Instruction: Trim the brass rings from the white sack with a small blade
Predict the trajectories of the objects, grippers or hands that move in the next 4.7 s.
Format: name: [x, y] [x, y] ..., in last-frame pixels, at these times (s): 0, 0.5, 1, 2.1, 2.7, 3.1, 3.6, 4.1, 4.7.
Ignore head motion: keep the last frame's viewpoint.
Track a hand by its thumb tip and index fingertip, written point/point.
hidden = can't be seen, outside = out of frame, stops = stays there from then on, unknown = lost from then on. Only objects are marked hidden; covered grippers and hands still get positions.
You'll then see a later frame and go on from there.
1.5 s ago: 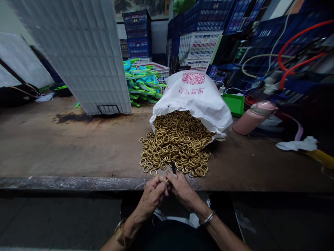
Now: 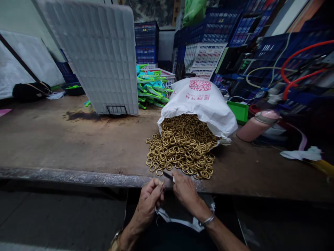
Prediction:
small dark blade: [169, 176] [172, 173] [168, 170] [166, 174] [161, 168] [160, 167] [155, 168] [170, 171] [187, 177]
brass ring: [161, 185] [161, 185] [157, 180] [143, 182] [133, 197] [139, 194] hidden hidden [181, 184]
left hand: [162, 184]/[161, 190] [161, 185]/[161, 190] [154, 178]/[155, 185] [141, 181]/[141, 187] [136, 182]/[140, 183] [145, 179]/[145, 179] unknown
right hand: [180, 182]/[174, 178] [162, 177]/[164, 187] [159, 174]/[164, 185] [171, 178]/[165, 176] [163, 171]/[164, 170] [165, 171]/[164, 168] [162, 177]/[162, 167] [171, 177]/[170, 175] [181, 179]/[181, 186]

